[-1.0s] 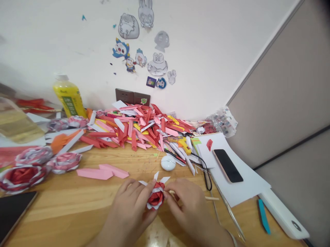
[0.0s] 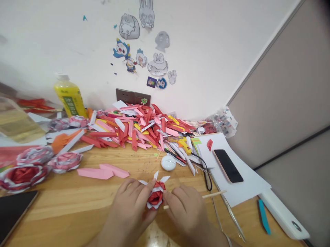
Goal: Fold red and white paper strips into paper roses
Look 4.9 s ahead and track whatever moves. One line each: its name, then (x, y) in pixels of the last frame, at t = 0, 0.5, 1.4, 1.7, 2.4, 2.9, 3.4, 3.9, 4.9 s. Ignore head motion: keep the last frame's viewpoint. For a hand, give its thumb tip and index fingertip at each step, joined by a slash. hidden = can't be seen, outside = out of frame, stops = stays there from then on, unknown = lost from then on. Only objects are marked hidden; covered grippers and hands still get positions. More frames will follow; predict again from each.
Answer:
red and white paper rose: (156, 196) (156, 195) (154, 193) (153, 192) (153, 192) (151, 189) (156, 184) (159, 201) (154, 190)
thin wooden stick: (196, 199) (197, 199) (195, 194) (194, 194) (192, 199) (193, 197) (197, 194) (194, 190) (195, 192)
left hand: (151, 196)/(157, 185) (149, 195)/(157, 185) (152, 196)/(156, 183) (151, 196)/(155, 182) (148, 196)/(154, 183) (157, 194)/(153, 180) (155, 194)/(153, 175) (155, 210)/(162, 181) (153, 196)/(155, 178)
right hand: (170, 198)/(164, 197) (169, 196)/(164, 197) (169, 195)/(161, 186) (170, 196)/(162, 186) (169, 199)/(159, 193) (168, 191)/(163, 183) (168, 183)/(165, 184) (170, 188)/(169, 195) (171, 185)/(158, 180)

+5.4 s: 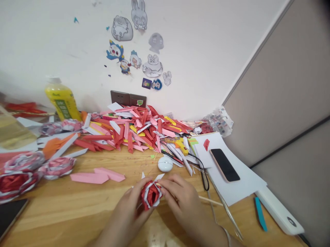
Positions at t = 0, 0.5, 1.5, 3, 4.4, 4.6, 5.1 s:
red and white paper rose: (152, 195) (152, 196) (152, 197) (153, 197) (153, 199) (154, 202) (156, 203)
thin wooden stick: (191, 195) (193, 203) (194, 201) (191, 199) stops
left hand: (148, 201)/(151, 182) (148, 204)/(152, 183) (148, 204)/(153, 183) (147, 202)/(154, 183) (145, 202)/(155, 184) (146, 203)/(157, 187) (147, 208)/(159, 190)
right hand: (163, 188)/(155, 184) (165, 190)/(156, 188) (165, 194)/(160, 193) (163, 188)/(162, 193) (164, 192)/(159, 191) (163, 193)/(159, 196) (162, 192)/(163, 200)

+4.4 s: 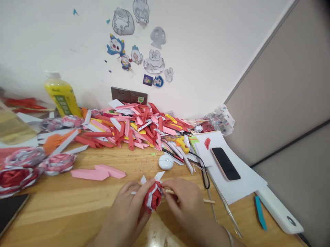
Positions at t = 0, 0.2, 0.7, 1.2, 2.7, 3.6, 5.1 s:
red and white paper rose: (154, 196) (155, 199) (157, 201) (153, 195) (155, 192) (148, 176) (141, 181)
thin wooden stick: (190, 196) (190, 196) (190, 195) (192, 193) hidden (195, 189) (195, 189)
left hand: (145, 199)/(155, 182) (147, 201)/(158, 185) (147, 206)/(160, 188) (154, 203)/(155, 182) (148, 190)/(156, 177) (142, 171)/(145, 166) (147, 186)/(139, 171)
right hand: (165, 190)/(159, 189) (164, 191)/(160, 193) (163, 190)/(163, 198) (164, 184)/(165, 184) (164, 184)/(163, 186) (166, 176)/(161, 174) (156, 199)/(150, 189)

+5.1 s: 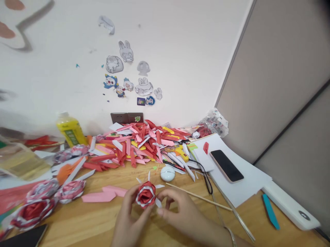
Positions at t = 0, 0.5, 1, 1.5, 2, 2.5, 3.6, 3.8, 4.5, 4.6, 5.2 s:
red and white paper rose: (146, 196) (159, 197) (163, 208) (163, 227) (160, 241) (162, 246) (156, 208) (155, 208) (154, 204) (152, 205) (151, 209)
left hand: (151, 200)/(143, 187) (149, 196)/(152, 195) (151, 196)/(154, 201) (163, 206)/(162, 211) (165, 215)/(160, 222) (164, 225)/(160, 226) (158, 217)/(160, 196) (159, 212)/(159, 194) (158, 209)/(158, 192) (155, 207)/(155, 192) (153, 209)/(152, 197)
right hand: (161, 211)/(155, 202) (166, 189)/(164, 185) (165, 199)/(164, 195) (161, 212)/(166, 210) (159, 223)/(162, 219) (160, 226)/(164, 224) (163, 198)/(159, 200) (162, 199)/(156, 201) (161, 207)/(155, 187) (160, 208)/(160, 180) (161, 194)/(163, 194)

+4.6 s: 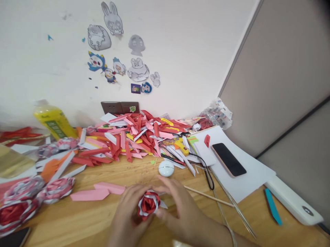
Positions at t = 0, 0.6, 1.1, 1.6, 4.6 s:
red and white paper rose: (148, 204) (148, 209) (154, 212) (145, 198) (159, 186)
left hand: (152, 205)/(152, 190) (149, 208)/(148, 195) (160, 222)/(157, 197) (150, 202)/(144, 188) (159, 176)/(150, 170)
right hand: (157, 209)/(157, 178) (158, 194)/(161, 192) (159, 191)/(165, 191) (160, 191)/(158, 188) (167, 180)/(166, 178)

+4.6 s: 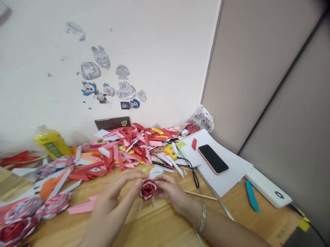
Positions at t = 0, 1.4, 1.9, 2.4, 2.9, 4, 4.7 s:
red and white paper rose: (148, 189) (153, 214) (152, 220) (154, 219) (154, 215) (155, 201) (156, 204)
left hand: (142, 178)/(137, 176) (154, 198)/(149, 208) (154, 203)/(152, 207) (152, 206)/(151, 210) (149, 203)/(151, 205) (151, 216)/(157, 191) (153, 214)/(160, 194)
right hand: (154, 183)/(155, 183) (150, 199)/(150, 199) (150, 205)/(154, 201) (154, 204)/(154, 203) (152, 200)/(154, 199) (157, 190)/(154, 190) (157, 192)/(156, 194)

